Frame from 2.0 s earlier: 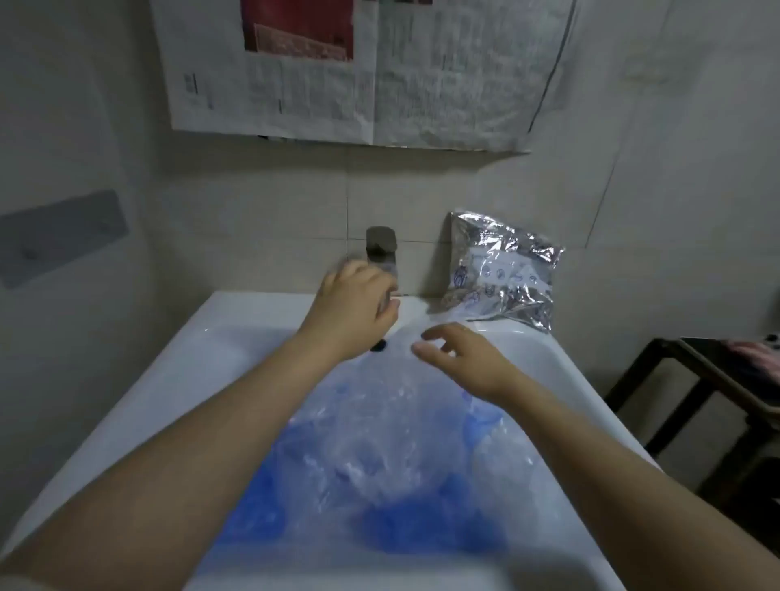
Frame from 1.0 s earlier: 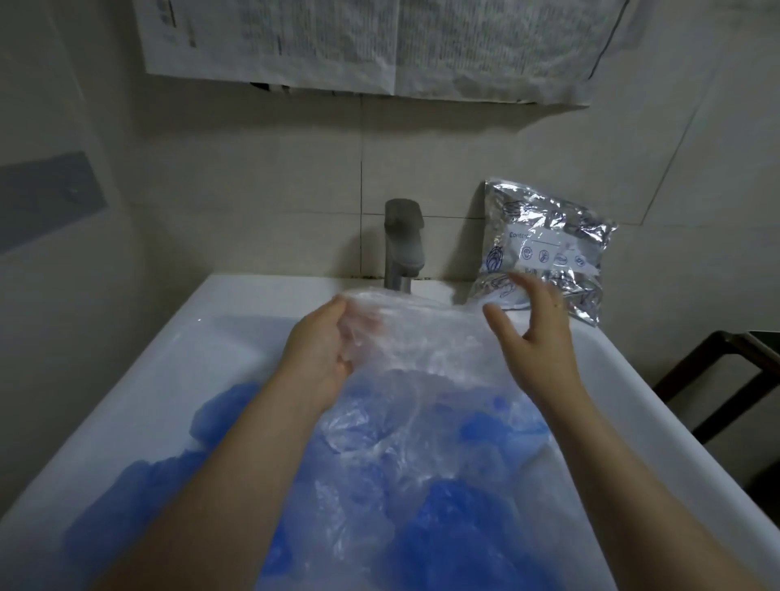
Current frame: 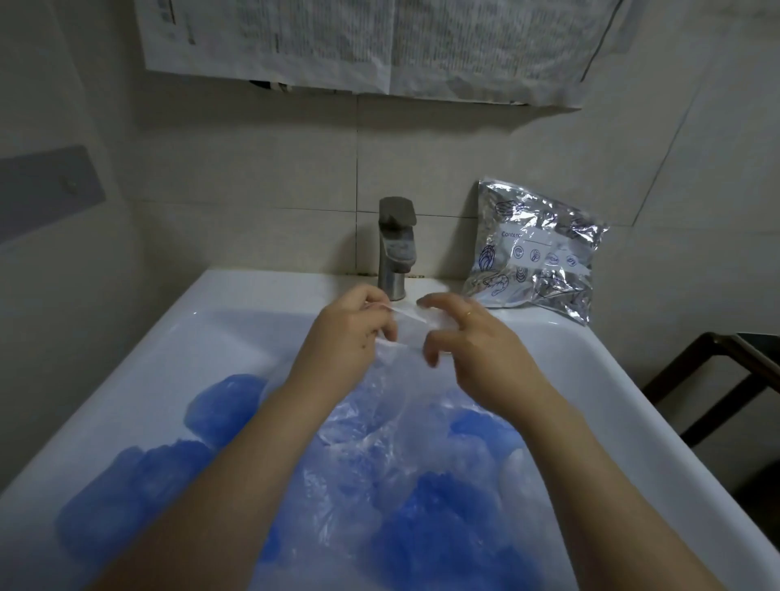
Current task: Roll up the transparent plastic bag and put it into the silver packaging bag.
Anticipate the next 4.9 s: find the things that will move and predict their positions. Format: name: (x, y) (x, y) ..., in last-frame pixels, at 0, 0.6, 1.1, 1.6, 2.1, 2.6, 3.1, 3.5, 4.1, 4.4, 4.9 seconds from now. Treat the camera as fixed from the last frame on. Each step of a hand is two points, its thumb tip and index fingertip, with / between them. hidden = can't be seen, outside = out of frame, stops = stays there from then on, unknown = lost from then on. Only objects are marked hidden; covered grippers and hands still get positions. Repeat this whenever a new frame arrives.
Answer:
transparent plastic bag: (408, 341) (388, 339) (408, 311) (402, 323) (509, 263) (469, 271) (412, 276) (442, 272) (436, 273) (436, 269) (441, 373)
left hand: (370, 322)/(390, 333) (345, 307)/(338, 312) (328, 283)/(329, 285) (312, 277)/(293, 303) (332, 286)/(330, 254) (407, 307)/(426, 320) (390, 284)/(407, 286) (395, 318)/(410, 302) (395, 310)/(403, 312) (387, 312)/(397, 306) (413, 328)/(413, 311)
right hand: (460, 343)/(423, 348) (443, 341)/(411, 308) (484, 290)/(474, 286) (498, 291)/(480, 286) (564, 265)/(573, 231) (382, 389)/(387, 375) (447, 301)/(434, 317) (468, 327)/(465, 325) (453, 310)/(456, 318) (464, 316)/(467, 306) (469, 319)/(463, 320)

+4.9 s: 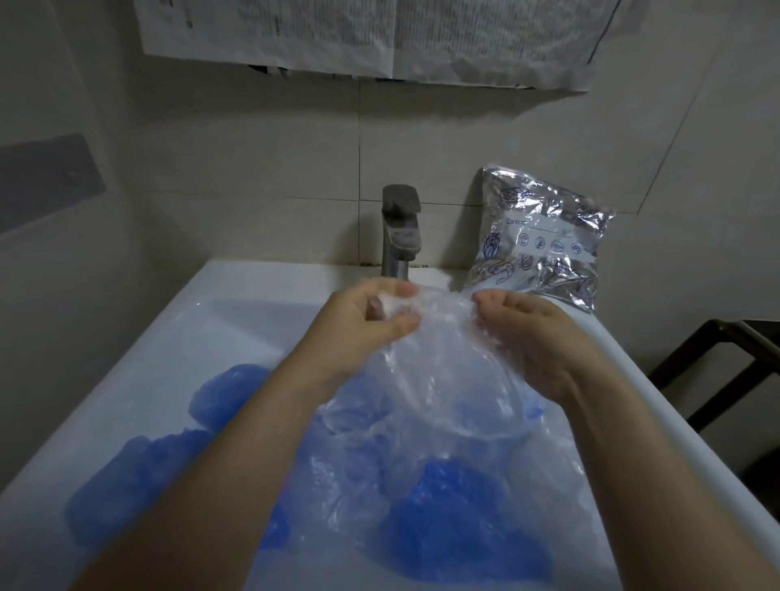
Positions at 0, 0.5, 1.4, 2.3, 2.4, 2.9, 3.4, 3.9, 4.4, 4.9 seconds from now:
transparent plastic bag: (448, 359) (431, 343) (435, 333) (433, 336) (432, 341) (437, 333) (431, 336) (426, 328) (433, 328) (426, 318)
left hand: (420, 315)/(420, 297) (392, 304)/(401, 295) (406, 323)/(416, 311) (393, 312)/(425, 309) (409, 310)/(417, 310) (404, 320)/(410, 316) (415, 307)/(411, 330) (405, 324)/(412, 317) (389, 318)/(419, 320) (403, 314)/(410, 305)
right hand: (476, 305)/(470, 307) (469, 313)/(467, 317) (467, 316)/(468, 314) (463, 314)/(464, 326) (444, 333)/(456, 328) (467, 321)/(467, 330) (457, 322)/(454, 330) (451, 334)/(450, 333) (470, 327)/(471, 323) (450, 323)/(449, 320)

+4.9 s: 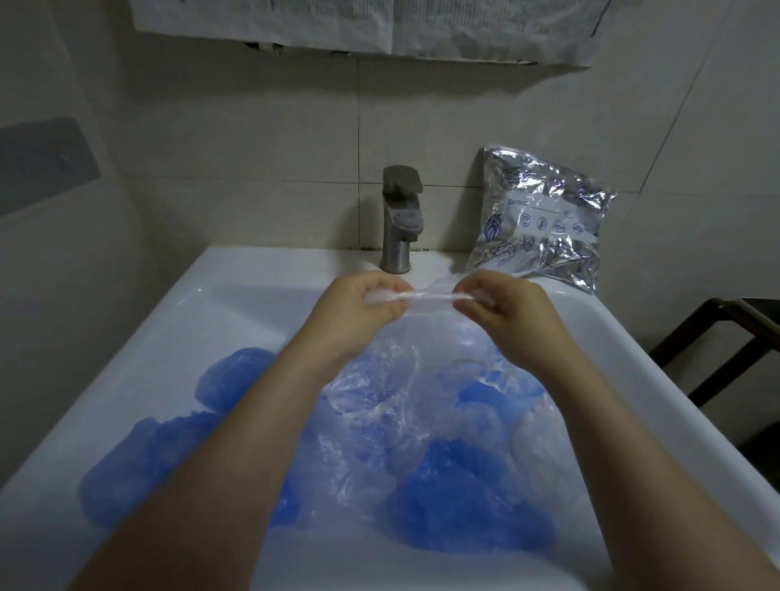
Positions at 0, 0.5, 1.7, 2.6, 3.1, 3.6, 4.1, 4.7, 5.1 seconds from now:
transparent plastic bag: (429, 297) (391, 266) (415, 277) (434, 295) (430, 323) (430, 317) (487, 225) (541, 226) (623, 138)
left hand: (407, 294)/(413, 285) (374, 248)/(379, 256) (427, 293)/(441, 301) (431, 299)/(447, 303) (440, 321)/(445, 314) (417, 292)/(443, 303) (461, 229)/(475, 225) (529, 181)/(507, 196) (498, 193)/(494, 211)
right hand: (453, 302)/(452, 299) (430, 296)/(428, 323) (420, 308)/(432, 287) (427, 310)/(455, 295) (439, 312)/(434, 301) (419, 338)/(417, 304) (492, 227)/(489, 213) (537, 238)/(536, 235) (626, 138)/(629, 130)

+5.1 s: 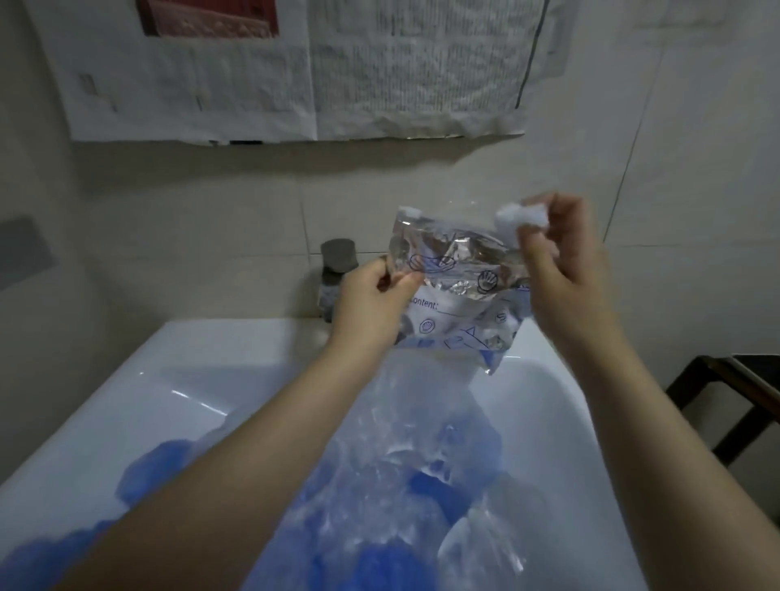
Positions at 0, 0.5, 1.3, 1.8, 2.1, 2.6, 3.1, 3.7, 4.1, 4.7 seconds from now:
transparent plastic bag: (520, 221) (452, 269) hidden hidden hidden hidden hidden hidden hidden hidden
silver packaging bag: (458, 288) (401, 342) (273, 300) (204, 272) (262, 282) (213, 294) (219, 299) stops
transparent plastic bag: hidden hidden hidden hidden hidden (382, 409) (340, 411) (305, 363) (305, 382) (371, 401)
left hand: (417, 272)/(413, 290) (341, 305)/(343, 334) (186, 234)/(207, 243) (199, 298)/(186, 313) (240, 304)/(221, 318) (222, 304)/(212, 283) (280, 380)/(288, 392) (255, 401)/(258, 382) (284, 410)/(276, 366) (319, 443)/(280, 455)
right hand: (522, 221)/(525, 212) (456, 260)/(455, 245) (356, 251)/(351, 246) (243, 218)/(230, 186) (291, 348)/(298, 353) (408, 372)/(396, 368) (377, 372)/(387, 353) (348, 461)/(349, 401) (332, 424)/(335, 422) (450, 363)/(428, 367)

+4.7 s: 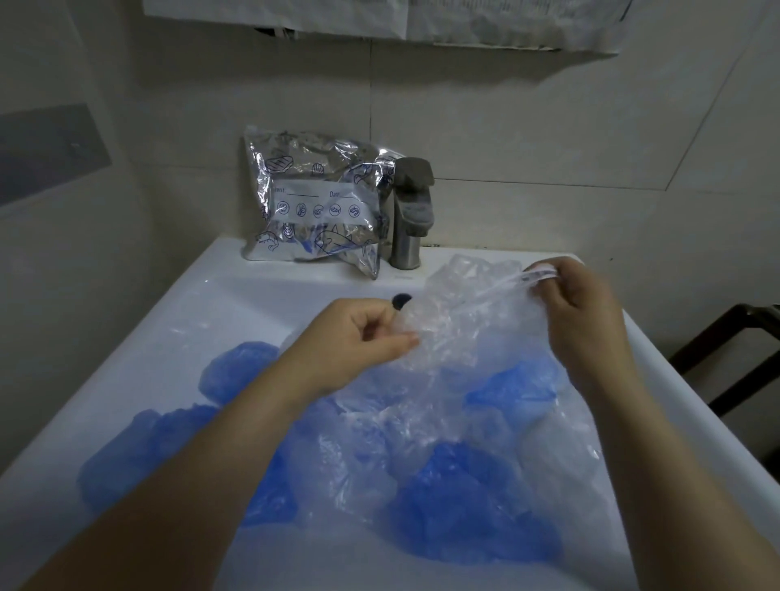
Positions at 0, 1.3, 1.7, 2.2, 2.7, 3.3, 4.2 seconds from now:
transparent plastic bag: (469, 307) (462, 288) (497, 178) (426, 289) (432, 277) (450, 298) (457, 324)
left hand: (425, 339)/(392, 345) (351, 275)/(361, 258) (410, 249)/(460, 262) (389, 293)/(416, 315) (415, 314)/(419, 314) (386, 317)/(396, 301) (386, 306)/(405, 291)
right hand: (539, 279)/(519, 281) (582, 247)/(549, 234) (432, 312)/(401, 289) (456, 299)/(460, 266) (435, 321)/(438, 326) (472, 309)/(466, 299) (487, 311)/(493, 319)

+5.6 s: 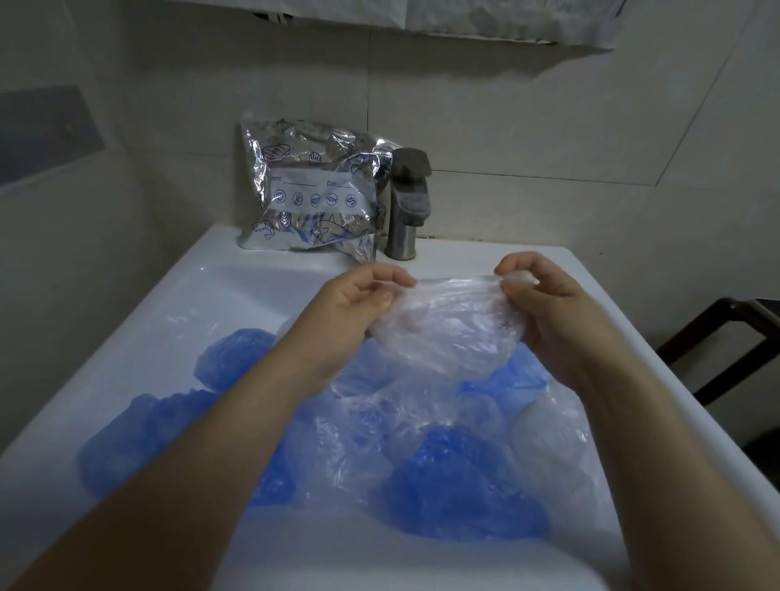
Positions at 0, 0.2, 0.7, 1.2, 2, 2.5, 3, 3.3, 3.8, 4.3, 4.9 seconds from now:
transparent plastic bag: (451, 324) (442, 331) (430, 321) (446, 318) (429, 311) (432, 324) (427, 312) (444, 317) (425, 319) (423, 333) (390, 282)
left hand: (388, 296)/(414, 289) (401, 302)/(422, 303) (400, 306)/(406, 295) (392, 308)/(425, 313) (396, 299)/(397, 294) (397, 303)/(410, 319) (404, 318)/(414, 300) (409, 310)/(425, 297) (424, 333)/(391, 331) (399, 335)/(411, 333) (417, 306)/(426, 317)
right hand: (500, 286)/(492, 279) (495, 289)/(479, 294) (470, 297)/(462, 307) (495, 294)/(485, 287) (472, 299)/(462, 309) (466, 300)/(458, 319) (454, 306)/(451, 319) (474, 314)/(457, 298) (429, 324)/(448, 323) (442, 333)/(433, 330) (414, 313)/(418, 334)

